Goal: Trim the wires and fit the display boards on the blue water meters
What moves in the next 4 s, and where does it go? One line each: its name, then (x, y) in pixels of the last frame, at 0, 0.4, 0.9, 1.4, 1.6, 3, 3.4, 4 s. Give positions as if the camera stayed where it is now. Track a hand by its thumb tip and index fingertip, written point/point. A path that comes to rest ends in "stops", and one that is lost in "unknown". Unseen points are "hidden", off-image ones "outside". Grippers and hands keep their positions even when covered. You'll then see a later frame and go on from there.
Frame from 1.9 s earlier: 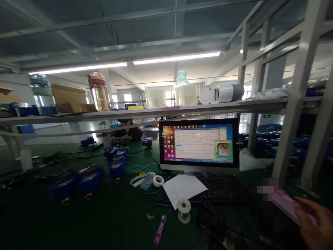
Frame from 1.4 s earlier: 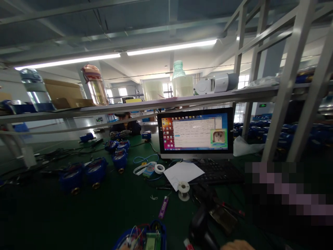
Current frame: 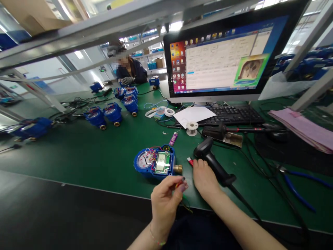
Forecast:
red lighter: (190, 162) (199, 176) (199, 191) (196, 194) (195, 194) (200, 165) stops
black test cable with yellow and green clips: (184, 202) (185, 200) (185, 196) (183, 196) (182, 197) (198, 140) (197, 139) (200, 138)
left hand: (182, 185)/(182, 180) (181, 183)/(183, 183) (184, 184)/(186, 188) (184, 184)/(186, 188) (184, 184)/(185, 188) (179, 137)/(178, 128) (142, 138)/(146, 130) (144, 179)/(132, 150)
right hand: (197, 168)/(192, 165) (193, 178)/(190, 178) (194, 177)/(200, 204) (191, 183)/(199, 207) (190, 184)/(198, 207) (258, 168)/(252, 172) (249, 166)/(247, 167) (215, 186)/(212, 177)

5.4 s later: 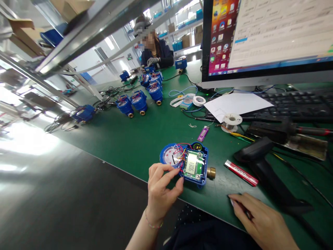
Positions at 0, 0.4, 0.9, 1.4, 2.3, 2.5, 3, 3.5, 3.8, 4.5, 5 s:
blue water meter with open display board: (185, 163) (185, 163) (185, 163) (185, 163) (188, 163) (188, 160) (189, 156) (191, 154) stops
blue-handled wire cutters: hidden hidden hidden hidden outside outside outside (268, 168) (221, 147) stops
left hand: (180, 176)/(180, 171) (178, 175)/(181, 176) (179, 176)/(182, 177) (180, 178)/(182, 180) (181, 174)/(182, 146) (182, 161)/(186, 143) (192, 143)/(195, 133) (195, 140)/(198, 132) stops
right hand: (235, 203)/(230, 199) (234, 202)/(230, 199) (235, 204)/(230, 198) (234, 203)/(230, 198) outside outside unknown

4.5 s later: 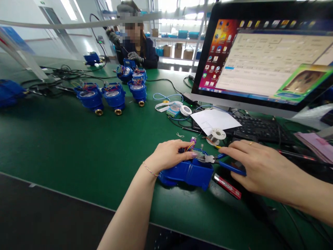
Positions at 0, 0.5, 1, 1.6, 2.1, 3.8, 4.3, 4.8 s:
blue-handled wire cutters: (223, 162) (222, 162) (221, 162) (221, 166) (221, 169) hidden hidden (256, 220)
left hand: (196, 154)/(194, 144) (197, 154)/(195, 144) (196, 155)/(195, 145) (195, 157)/(195, 148) (196, 160)/(196, 149) (195, 155)/(195, 148) (193, 158)/(195, 151) (192, 162)/(195, 153)
right hand: (231, 164)/(219, 152) (230, 163)/(216, 152) (229, 164)/(215, 154) (234, 168)/(220, 158) (226, 172)/(216, 159) unknown

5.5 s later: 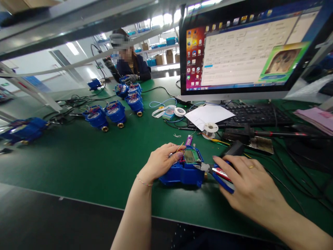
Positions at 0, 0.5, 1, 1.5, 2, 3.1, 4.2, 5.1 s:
blue water meter with open display board: (182, 168) (183, 168) (183, 169) (182, 168) (183, 169) (179, 176) (179, 177) (183, 167)
blue-handled wire cutters: (216, 174) (213, 170) (213, 169) (223, 150) (236, 171) (193, 203) (226, 230) (213, 151)
left hand: (182, 153)/(186, 148) (182, 154)/(186, 148) (182, 153)/(186, 148) (183, 153)/(186, 148) (181, 156)/(185, 149) (178, 205)/(179, 201) (120, 224)/(117, 205) (192, 165)/(186, 144)
right hand: (221, 175)/(214, 158) (220, 170)/(209, 157) (224, 168)/(209, 158) (227, 160)/(214, 146) (243, 173)/(233, 158) (209, 199)/(190, 189) (236, 227)/(215, 208) (216, 151)/(204, 144)

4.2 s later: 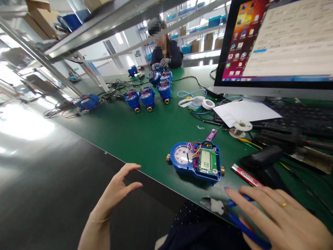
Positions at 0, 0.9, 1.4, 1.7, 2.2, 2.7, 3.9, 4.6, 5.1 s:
blue water meter with open display board: (196, 160) (201, 154) stops
blue-handled wire cutters: (234, 214) (239, 146) (235, 147) (236, 148) (235, 149) (236, 149) (235, 152) (235, 156) (235, 156)
left hand: (142, 179)/(141, 166) (212, 154)/(209, 135) (211, 154)/(208, 134) (211, 153)/(208, 134) (210, 153)/(208, 135) (211, 154)/(208, 136) (211, 154)/(209, 137) (212, 161)/(209, 138) (212, 161)/(209, 138)
right hand: (245, 216)/(227, 194) (242, 147)/(230, 137) (238, 146)/(226, 140) (241, 148)/(226, 139) (240, 145)/(226, 141) (243, 150)/(226, 142) (241, 153)/(227, 147) (248, 158)/(230, 147) (245, 157)/(226, 148)

